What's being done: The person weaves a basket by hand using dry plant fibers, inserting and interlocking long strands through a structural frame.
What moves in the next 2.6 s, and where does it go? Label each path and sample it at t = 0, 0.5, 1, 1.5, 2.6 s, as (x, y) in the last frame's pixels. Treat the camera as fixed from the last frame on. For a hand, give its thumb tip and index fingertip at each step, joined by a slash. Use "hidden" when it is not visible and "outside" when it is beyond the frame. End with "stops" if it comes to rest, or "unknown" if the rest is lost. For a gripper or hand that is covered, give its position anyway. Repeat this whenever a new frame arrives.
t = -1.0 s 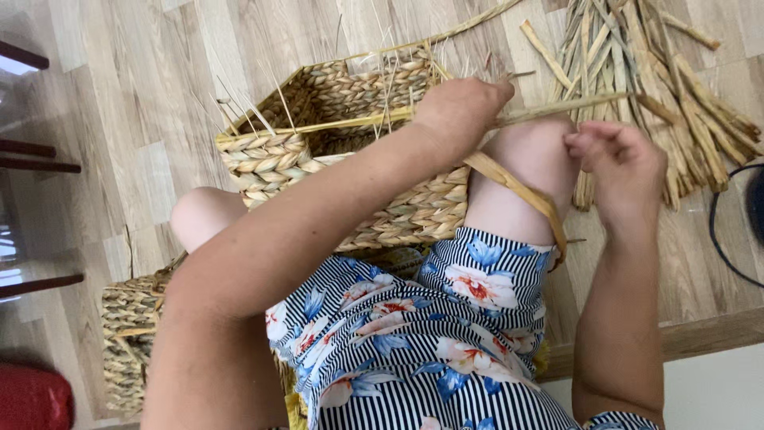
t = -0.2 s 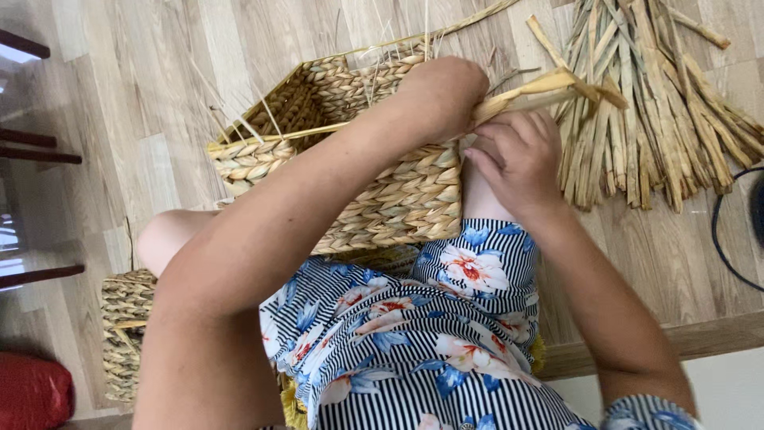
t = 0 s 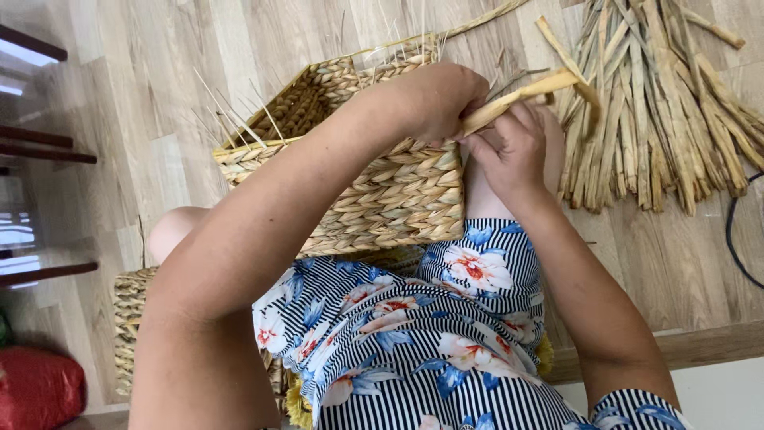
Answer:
unfinished rectangular woven basket: (352, 149) (361, 155) (410, 168) (404, 181) (419, 193)
wide golden dried fiber strand: (535, 88) (508, 122) (431, 138) (415, 158) (363, 207)
thin pale dried fiber strand: (519, 131) (449, 193) (432, 261) (397, 291) (362, 292)
left hand: (449, 142)/(463, 118) (416, 161)/(426, 149) (301, 213)/(310, 189) (279, 220)/(287, 204) (283, 224)/(279, 216)
right hand: (461, 136)/(474, 122) (474, 195)/(472, 189) (514, 55)/(558, 30) (513, 102)/(555, 67) (309, 225)/(308, 221)

